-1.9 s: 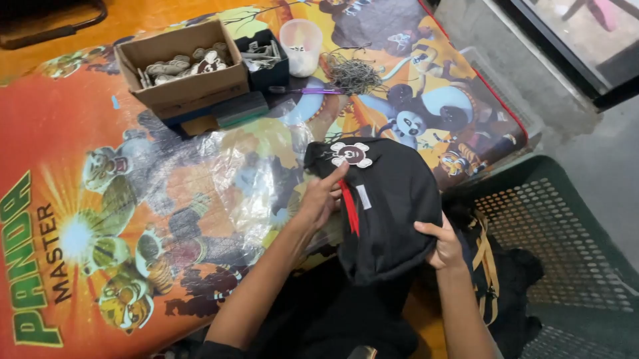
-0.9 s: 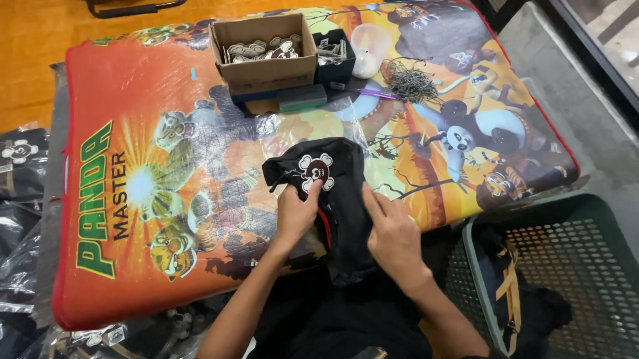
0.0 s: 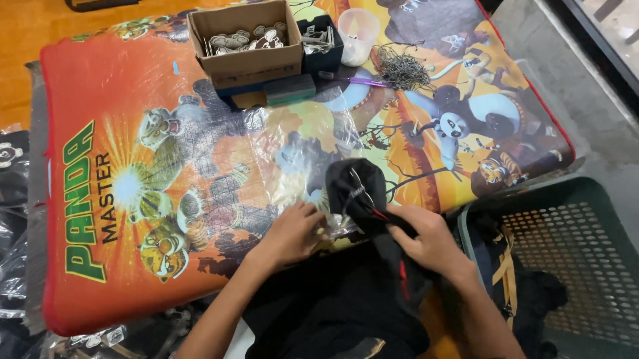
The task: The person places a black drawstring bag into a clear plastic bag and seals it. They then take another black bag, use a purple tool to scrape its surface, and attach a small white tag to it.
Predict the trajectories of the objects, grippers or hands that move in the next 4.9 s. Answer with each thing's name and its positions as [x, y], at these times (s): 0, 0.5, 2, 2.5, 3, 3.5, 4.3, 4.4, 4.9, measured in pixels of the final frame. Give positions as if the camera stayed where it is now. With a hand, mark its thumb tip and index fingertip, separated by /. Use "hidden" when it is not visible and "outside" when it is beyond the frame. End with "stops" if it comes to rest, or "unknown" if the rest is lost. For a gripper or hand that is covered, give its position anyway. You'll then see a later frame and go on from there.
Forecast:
black pouch with red zipper and bear tag: [379, 224] [372, 276] [337, 218] [332, 219] [324, 213] [315, 209] [316, 176] [318, 173] [319, 164]
clear plastic bag: [305, 165] [317, 166] [308, 151] [300, 155] [293, 154] [290, 152] [311, 174] [312, 173] [314, 165]
left hand: [327, 234]/[323, 226] [316, 234]/[318, 222] [339, 229]/[315, 211] [310, 226]/[297, 226] [294, 222]/[290, 224] [285, 219]/[283, 224] [292, 245]/[282, 234] [290, 237]/[280, 230] [284, 231]/[289, 232]
right hand: [393, 227]/[386, 208] [395, 270]/[379, 253] [373, 202]/[375, 175] [363, 199]/[374, 192] [364, 186]/[363, 181] [349, 263]/[346, 202] [358, 218]/[359, 209] [360, 220]/[358, 207] [344, 212]/[359, 199]

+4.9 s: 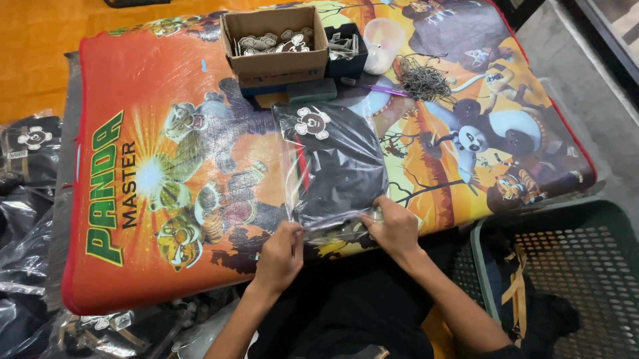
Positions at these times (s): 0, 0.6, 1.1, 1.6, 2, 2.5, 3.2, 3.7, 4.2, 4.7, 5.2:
small white NAWRI label: hidden hidden hidden hidden hidden hidden [380, 147] [359, 256] [335, 168] [344, 167] [344, 167]
left hand: [300, 231]/[304, 232] [314, 234]/[303, 233] [339, 166]/[337, 137] [333, 169]/[334, 143] [336, 166]/[336, 139] [336, 163]/[332, 136] [336, 169]/[331, 144] [323, 232]/[330, 216] [334, 236]/[338, 221] [307, 243]/[302, 222] [320, 240]/[313, 219]
right hand: [359, 216]/[375, 205] [392, 228]/[386, 222] [326, 196]/[339, 156] [329, 190]/[335, 157] [371, 55]/[373, 52] [355, 45]/[357, 43] [395, 161]/[389, 152] [380, 265]/[377, 255] [330, 220]/[339, 182] [401, 247]/[409, 240] [404, 226]/[405, 225]

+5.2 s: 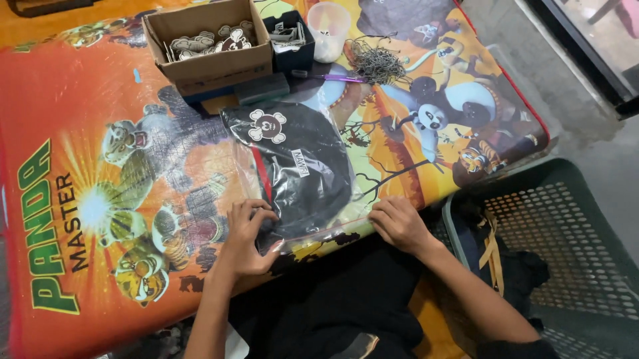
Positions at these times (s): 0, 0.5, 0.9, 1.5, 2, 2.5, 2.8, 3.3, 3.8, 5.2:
right hand: [368, 214]/[370, 213] [363, 214]/[365, 212] [356, 218]/[361, 216] [353, 220]/[356, 217] [347, 223]/[350, 221] [337, 227]/[340, 225] [332, 229]/[335, 225] [322, 232]/[326, 230] [317, 233]/[319, 230] [311, 234]/[315, 230]

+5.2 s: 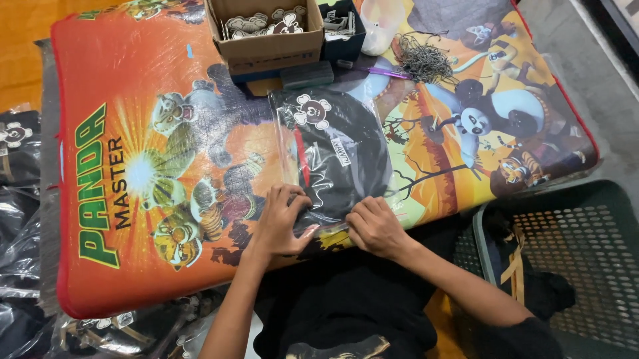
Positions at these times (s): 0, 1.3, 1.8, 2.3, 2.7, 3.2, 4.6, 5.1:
black pouch with red zipper and bear tag: [339, 156] [337, 155] [336, 153] [336, 153] [337, 153] [334, 154] [309, 179] [353, 177]
clear plastic bag: [336, 160] [335, 159] [335, 158] [335, 158] [335, 157] [333, 158] [306, 183] [350, 179]
small white NAWRI label: [340, 153] [340, 153] [340, 153] [340, 153] [340, 153] [340, 153] [314, 174] hidden
left hand: [316, 226]/[309, 205] [312, 225]/[307, 211] [312, 226]/[307, 210] [310, 237]/[309, 211] [310, 238]/[309, 211] [310, 238]/[310, 211] [333, 225]/[326, 191] [365, 217]/[371, 176]
right hand: [345, 221]/[348, 218] [326, 225]/[334, 222] [320, 227]/[325, 222] [316, 228]/[321, 222] [310, 228]/[317, 222] [315, 229]/[321, 224] [332, 123]/[344, 116] [393, 152]/[404, 141]

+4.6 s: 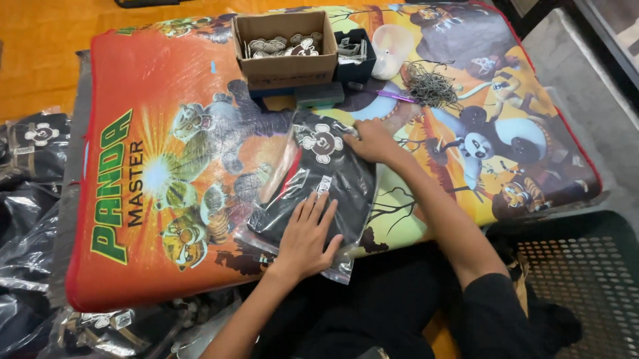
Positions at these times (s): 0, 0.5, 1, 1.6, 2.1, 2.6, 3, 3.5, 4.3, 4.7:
black pouch with red zipper and bear tag: [319, 189] [365, 187] [358, 195] [341, 194] [345, 190] [343, 190] [341, 197] [348, 209] stops
clear plastic bag: [316, 193] [362, 189] [354, 200] [341, 201] [343, 196] [341, 196] [339, 203] [348, 214] stops
left hand: [340, 235]/[336, 201] [371, 230]/[380, 190] [357, 234]/[367, 212] [336, 210]/[338, 203] [351, 194]/[352, 162] [349, 194]/[352, 161] [349, 196]/[352, 163] [342, 218]/[337, 206] stops
right hand: [345, 138]/[356, 132] [403, 169]/[414, 158] [386, 184]/[367, 175] [346, 236]/[353, 178] [343, 240]/[355, 180] [340, 238]/[352, 177] [337, 249]/[354, 179] [324, 181]/[332, 163] [299, 169]/[314, 169] [302, 173]/[313, 172]

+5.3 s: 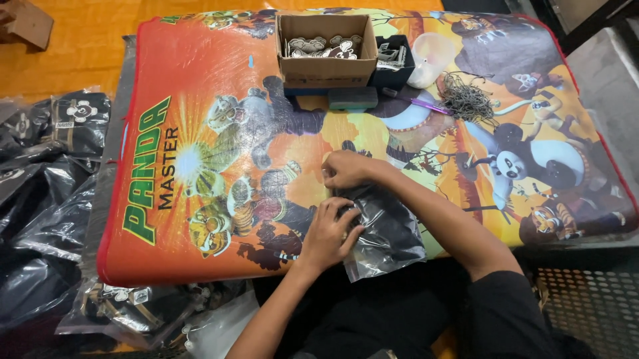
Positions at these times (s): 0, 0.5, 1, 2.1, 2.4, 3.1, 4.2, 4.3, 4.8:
black pouch with red zipper and bear tag: [379, 219] [390, 223] [283, 267] hidden hidden hidden hidden hidden hidden
clear plastic bag: [378, 224] [388, 228] [284, 266] hidden hidden hidden hidden hidden hidden
small white NAWRI label: hidden [400, 220] [274, 277] hidden hidden hidden hidden hidden hidden
black bag with tan straps: [540, 313] [540, 313] [540, 313] [540, 313] [540, 313] [540, 313] [480, 272] [482, 285] [482, 288]
left hand: [363, 226]/[358, 212] [352, 211]/[335, 200] [216, 279]/[181, 270] outside [225, 333]/[208, 308] [415, 221]/[417, 211] [430, 263]/[425, 254] [435, 268]/[431, 258] [444, 276]/[443, 265]
right hand: [327, 183]/[333, 183] [419, 218]/[420, 200] [371, 222]/[374, 217] outside outside [415, 229]/[411, 241] [466, 285]/[463, 287] [506, 324]/[508, 330] [492, 314]/[482, 307]

